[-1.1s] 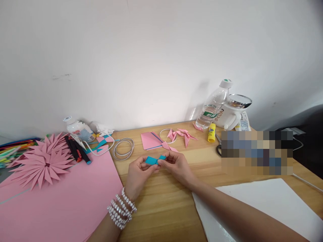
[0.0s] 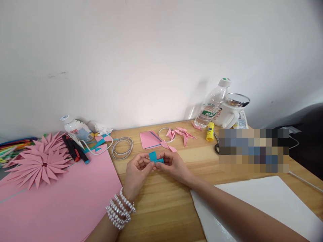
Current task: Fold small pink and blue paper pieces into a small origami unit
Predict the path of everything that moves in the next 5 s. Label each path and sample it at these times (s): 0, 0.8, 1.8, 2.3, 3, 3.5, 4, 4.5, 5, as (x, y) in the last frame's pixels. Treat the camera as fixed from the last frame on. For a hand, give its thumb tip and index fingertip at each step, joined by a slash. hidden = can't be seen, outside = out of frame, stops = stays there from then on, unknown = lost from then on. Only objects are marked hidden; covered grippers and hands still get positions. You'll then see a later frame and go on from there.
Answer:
small folded blue paper piece: (155, 158) (148, 154) (152, 156) (149, 154) (156, 164) (161, 158) (161, 148) (164, 147) (152, 164)
small folded pink paper piece: (168, 146) (168, 146) (162, 151) (161, 153) (158, 150) stops
left hand: (156, 163)/(151, 157) (147, 155)/(146, 153) (148, 157)/(145, 153) (145, 156)/(141, 153) (150, 159)/(146, 154) (153, 158)/(151, 154) (156, 161)/(155, 157) (160, 166)/(160, 159) (160, 165)/(159, 174)
right hand: (155, 166)/(156, 163) (166, 155)/(163, 152) (167, 152)/(165, 146) (162, 158)/(161, 149) (163, 154)/(161, 150) (163, 154)/(160, 150) (166, 149)/(168, 148) (168, 148)/(170, 146) (158, 162)/(159, 163)

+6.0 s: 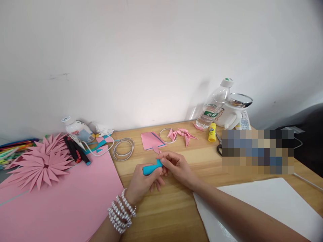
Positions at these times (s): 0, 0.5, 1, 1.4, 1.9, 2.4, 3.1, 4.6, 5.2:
small folded blue paper piece: (152, 168) (155, 162) (162, 159) (161, 162) (159, 166) (160, 167) (161, 166) (154, 167) (157, 170)
left hand: (164, 169)/(163, 178) (159, 164)/(157, 164) (155, 169)/(163, 163) (155, 169)/(164, 166) (159, 164)/(162, 168) (160, 167)/(162, 170) (163, 167)/(161, 170) (159, 164)/(156, 170) (164, 168)/(159, 175)
right hand: (162, 161)/(158, 158) (160, 161)/(162, 162) (161, 161)/(162, 160) (162, 159)/(163, 159) (161, 163)/(163, 162) (159, 165)/(163, 162) (160, 163)/(162, 162) (157, 169)/(160, 166) (158, 166)/(161, 168)

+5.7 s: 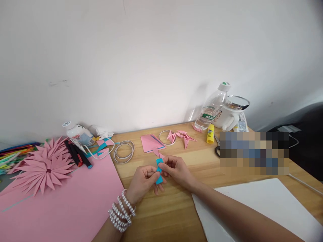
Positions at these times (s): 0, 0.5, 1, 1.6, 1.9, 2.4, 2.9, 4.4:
small folded blue paper piece: (159, 171) (160, 174) (159, 175) (161, 173) (163, 178) (154, 166) (157, 164) (157, 168)
left hand: (163, 172)/(165, 178) (164, 174)/(161, 180) (165, 175)/(161, 182) (165, 175)/(163, 181) (168, 178)/(165, 183) (156, 171)/(158, 163) (158, 167)/(156, 169) (159, 168)/(160, 172)
right hand: (160, 164)/(164, 169) (161, 167)/(163, 165) (161, 165)/(164, 164) (159, 173)/(161, 172) (162, 159)/(161, 166) (160, 165)/(160, 162) (160, 165)/(160, 162) (160, 166)/(162, 169)

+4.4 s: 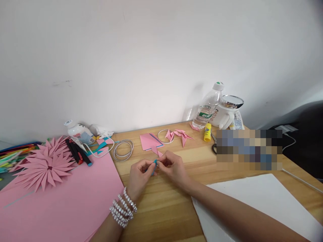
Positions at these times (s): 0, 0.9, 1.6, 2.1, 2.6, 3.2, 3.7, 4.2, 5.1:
small folded blue paper piece: (155, 164) (154, 165) (154, 170) (152, 173) (155, 171) (151, 171) (151, 171) (155, 162) (149, 164)
left hand: (157, 164)/(158, 168) (156, 166)/(156, 169) (157, 168)/(156, 173) (157, 168)/(157, 173) (157, 169)/(156, 174) (155, 162)/(153, 168) (155, 163)/(153, 169) (156, 164)/(155, 164) (155, 165)/(150, 153)
right hand: (158, 163)/(160, 166) (157, 166)/(154, 164) (158, 169)/(158, 168) (158, 171)/(158, 169) (156, 172)/(158, 170) (154, 172)/(155, 166) (154, 169)/(158, 172) (155, 164)/(159, 166) (155, 162)/(158, 165)

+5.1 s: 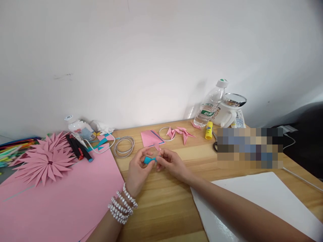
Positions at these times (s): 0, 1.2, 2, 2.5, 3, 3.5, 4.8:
small folded blue paper piece: (150, 160) (153, 158) (156, 165) (154, 161) (156, 159) (157, 160) (155, 167)
left hand: (156, 161)/(151, 149) (155, 158)/(156, 164) (159, 163)/(160, 174) (156, 161)/(157, 169) (158, 162)/(158, 167) (157, 161)/(157, 166) (161, 168)/(159, 170)
right hand: (156, 158)/(159, 161) (158, 157)/(157, 155) (158, 160)/(161, 164) (160, 159)/(158, 165) (158, 160)/(158, 161) (158, 158)/(158, 162) (156, 163)/(160, 166)

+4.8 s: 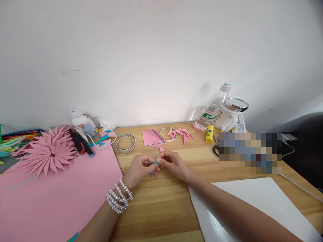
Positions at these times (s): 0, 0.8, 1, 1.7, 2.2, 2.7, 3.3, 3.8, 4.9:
small folded blue paper piece: (155, 165) (152, 173) (151, 167) (148, 156) (148, 158) hidden hidden hidden hidden
small folded pink paper piece: (159, 147) (159, 147) (159, 147) (159, 147) (159, 153) (153, 161) (157, 157) (159, 158) (149, 154)
left hand: (162, 166)/(159, 168) (161, 168)/(158, 171) (159, 164)/(155, 167) (150, 151)/(151, 154) (145, 155)/(146, 156) (150, 150)/(154, 153) (157, 157)/(155, 156) (159, 158)/(159, 162) (152, 154)/(149, 152)
right hand: (157, 160)/(160, 164) (155, 163)/(158, 167) (157, 161)/(158, 164) (169, 159)/(159, 153) (164, 156)/(157, 153) (160, 157)/(160, 150) (158, 156)/(159, 156) (162, 153)/(160, 150) (157, 162)/(154, 160)

